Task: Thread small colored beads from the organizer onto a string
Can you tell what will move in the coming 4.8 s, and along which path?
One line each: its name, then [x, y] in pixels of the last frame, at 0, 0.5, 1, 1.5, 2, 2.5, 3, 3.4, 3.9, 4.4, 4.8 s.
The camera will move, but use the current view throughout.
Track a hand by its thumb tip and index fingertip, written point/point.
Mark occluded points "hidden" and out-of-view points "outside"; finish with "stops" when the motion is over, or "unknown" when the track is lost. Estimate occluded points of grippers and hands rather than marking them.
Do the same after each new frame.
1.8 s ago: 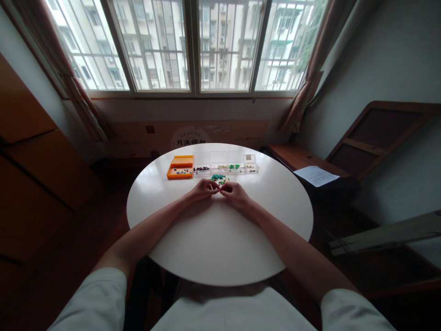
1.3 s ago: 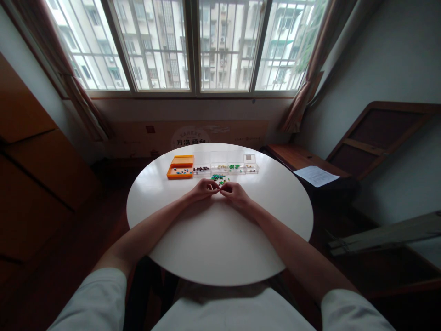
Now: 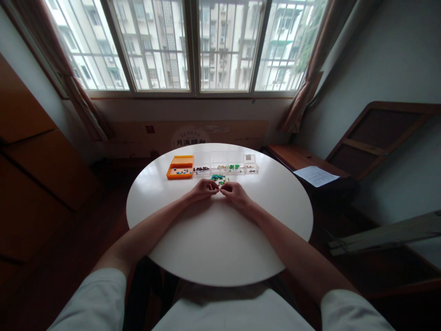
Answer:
small dark bead: hidden hidden hidden hidden hidden hidden hidden hidden [205, 175] [218, 186] [218, 186]
left hand: [220, 191]/[220, 191] [221, 190]/[220, 190] [220, 190]/[220, 190] [221, 191]/[220, 190] [221, 191]/[220, 190] [221, 190]/[221, 190] [221, 190]/[222, 190] [197, 170]/[197, 168] [206, 176]/[207, 176] [217, 189]/[218, 190] [216, 189]/[218, 190]
right hand: [221, 190]/[220, 192] [221, 190]/[220, 192] [221, 190]/[220, 191] [221, 190]/[220, 191] [221, 189]/[220, 191] [221, 189]/[220, 190] [220, 189]/[221, 190] [221, 188]/[221, 189] [223, 186]/[223, 185] [228, 188]/[226, 184] [228, 189]/[226, 185]

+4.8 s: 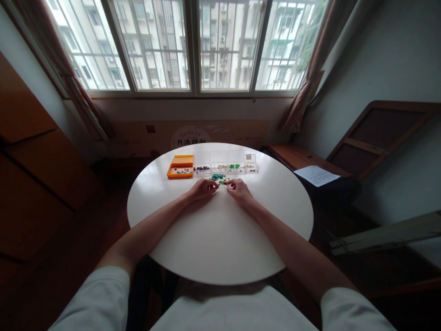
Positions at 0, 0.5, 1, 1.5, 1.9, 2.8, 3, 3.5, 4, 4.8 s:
right hand: [229, 188]/[227, 184] [228, 189]/[225, 185] [226, 190]/[222, 187] [222, 189]/[220, 190] stops

